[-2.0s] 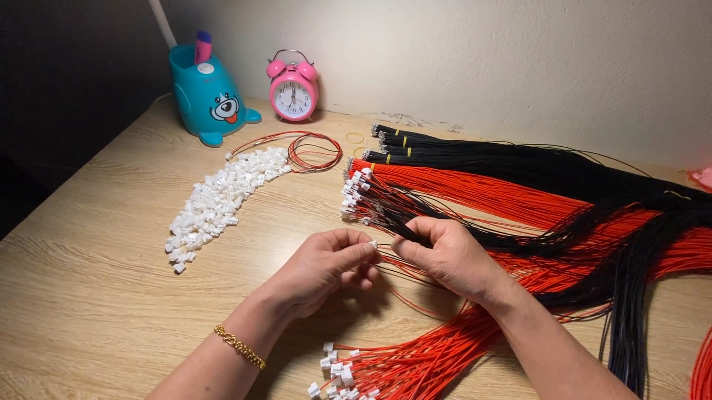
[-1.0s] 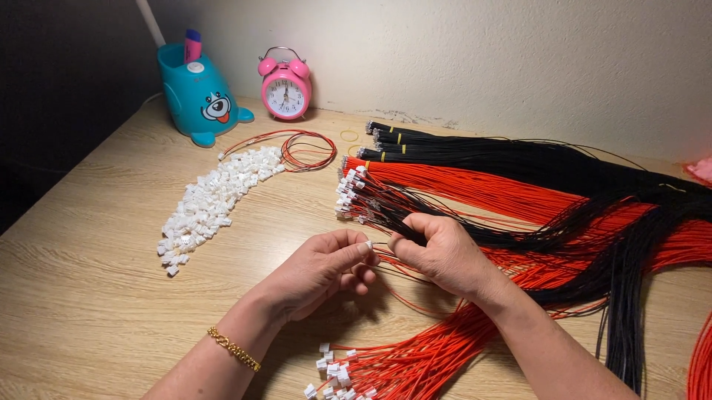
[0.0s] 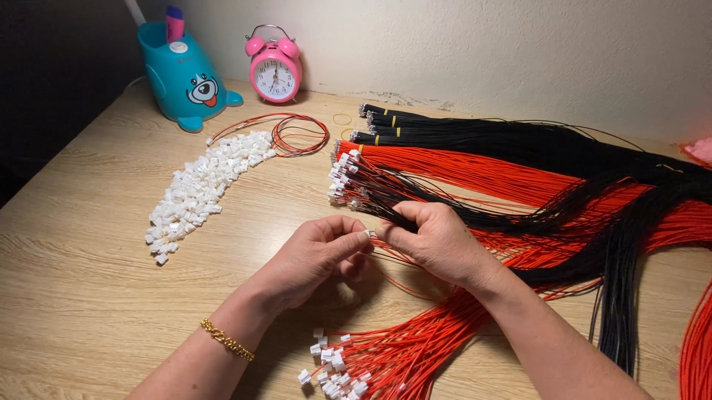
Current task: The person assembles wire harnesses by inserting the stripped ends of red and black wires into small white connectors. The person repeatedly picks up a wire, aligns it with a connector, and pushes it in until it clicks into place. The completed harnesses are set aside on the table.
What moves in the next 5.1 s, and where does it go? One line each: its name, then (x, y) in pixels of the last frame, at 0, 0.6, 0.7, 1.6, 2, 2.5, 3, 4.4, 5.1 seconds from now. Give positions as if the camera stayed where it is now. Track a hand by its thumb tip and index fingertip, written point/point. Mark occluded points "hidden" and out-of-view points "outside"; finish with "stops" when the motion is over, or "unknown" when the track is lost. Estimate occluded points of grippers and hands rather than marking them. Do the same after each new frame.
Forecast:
bunch of black wires: (398, 220) (396, 186) (397, 187) (396, 213) (390, 219) (396, 214) (396, 219) (396, 221) (387, 226)
red wire with white connector: (370, 234) (341, 241) (341, 241) hidden hidden hidden hidden hidden hidden
left hand: (372, 234)/(368, 241) (357, 298)/(354, 293) (337, 327)/(339, 318) (355, 236)/(361, 226) (351, 228)/(356, 235) (349, 230)/(349, 226) (349, 237)/(352, 224) (348, 236)/(349, 221) (353, 241)/(357, 227)
right hand: (380, 232)/(380, 234) (398, 197)/(392, 212) (396, 198)/(394, 212) (378, 226)/(374, 226) (377, 233)/(380, 235) (377, 224)/(373, 228) (373, 230)/(374, 237) (376, 229)/(394, 242) (366, 236)/(379, 242)

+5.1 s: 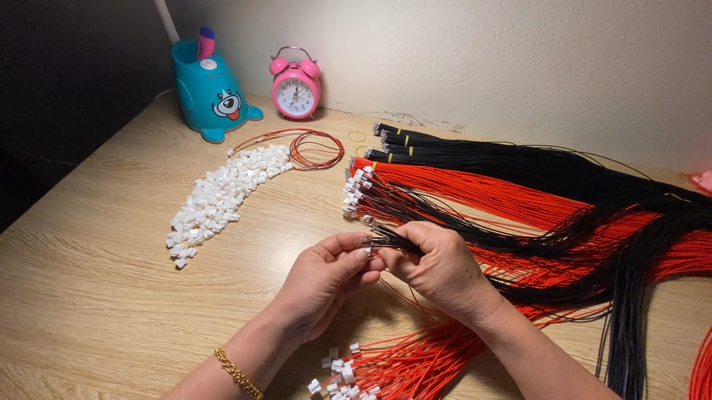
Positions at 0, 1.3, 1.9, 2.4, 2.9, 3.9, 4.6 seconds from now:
bunch of black wires: (400, 242) (406, 231) (411, 224) (411, 239) (413, 238) (405, 239) (397, 244)
red wire with white connector: (367, 251) (367, 235) (345, 261) hidden hidden hidden hidden
left hand: (367, 256)/(370, 241) (362, 233)/(373, 236) (360, 348)/(358, 332) (364, 258)/(364, 253) (359, 248)/(369, 246) (361, 247)/(370, 244) (365, 249)/(373, 247)
right hand: (380, 251)/(392, 258) (386, 241)/(379, 237) (393, 233)/(392, 235) (387, 255)/(385, 251) (388, 252)/(393, 248) (388, 253)/(394, 251) (381, 255)/(385, 253)

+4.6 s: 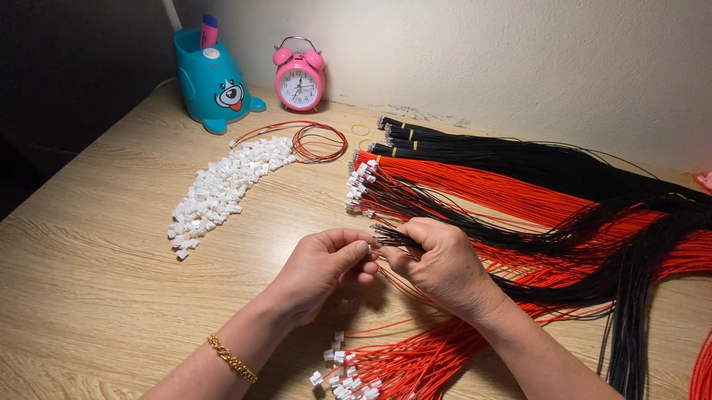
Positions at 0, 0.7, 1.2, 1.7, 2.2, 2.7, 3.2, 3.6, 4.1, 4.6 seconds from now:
bunch of black wires: (400, 239) (402, 222) (400, 232) (400, 226) (400, 229) (400, 233) (399, 241) (401, 239) (401, 240) (400, 227)
red wire with white connector: (372, 247) (364, 243) (372, 244) (346, 257) hidden hidden hidden hidden hidden hidden
red wire with white connector: (339, 336) (339, 336) (339, 336) (343, 325) (345, 316) (364, 251) (368, 251) (373, 253) (379, 255) (369, 247)
left hand: (368, 243)/(376, 241) (363, 238)/(366, 230) (374, 237)/(376, 230) (342, 348)/(346, 314) (335, 327)/(341, 320) (357, 253)/(364, 247) (365, 257)/(372, 251) (370, 254)/(376, 246) (376, 255)/(380, 246) (361, 245)/(369, 238)
right hand: (385, 250)/(389, 247) (393, 240)/(390, 248) (387, 242)/(385, 246) (388, 237)/(394, 250) (388, 240)/(392, 250) (389, 248)/(387, 243) (389, 253)/(388, 253) (392, 252)/(394, 258) (389, 255)/(395, 260) (394, 242)/(389, 248)

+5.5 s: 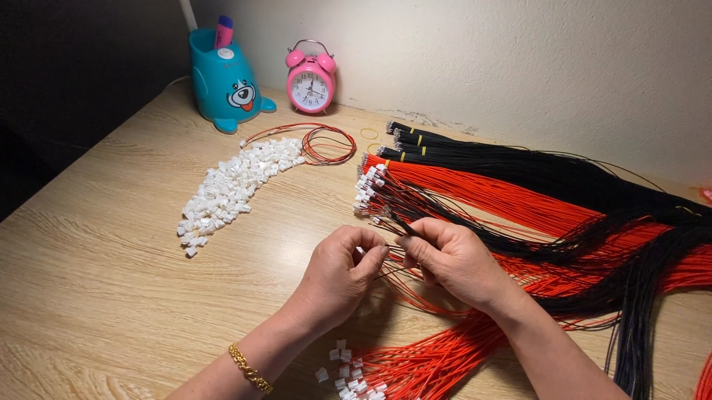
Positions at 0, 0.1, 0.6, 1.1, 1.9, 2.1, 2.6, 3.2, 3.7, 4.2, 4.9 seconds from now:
bunch of black wires: (406, 229) (403, 233) (404, 236) (412, 254) (427, 244) (425, 245) (420, 250) (407, 260) (423, 188) (411, 202) (416, 205)
red wire with white connector: (363, 252) (361, 251) (358, 251) (353, 295) (353, 295) (353, 295) (353, 295) hidden hidden hidden hidden
red wire with white connector: hidden hidden hidden hidden hidden hidden (357, 368) (366, 286) (387, 198) (383, 210) (389, 211)
left hand: (384, 247)/(384, 248) (383, 245)/(383, 247) (383, 250)/(382, 249) (329, 346)/(337, 330) outside (326, 362)/(344, 335) (326, 359)/(352, 372) (368, 298)/(374, 290) (385, 219)/(391, 215) (384, 210)/(388, 205) (386, 210)/(390, 204)
right hand: (401, 242)/(395, 248) (399, 251)/(396, 251) (398, 256)/(396, 252) (403, 272)/(401, 280) (421, 262)/(417, 264) (421, 265)/(417, 267) (413, 269)/(409, 268) (401, 278)/(397, 291) (414, 194)/(406, 206) (400, 210)/(400, 211) (406, 215)/(406, 222)

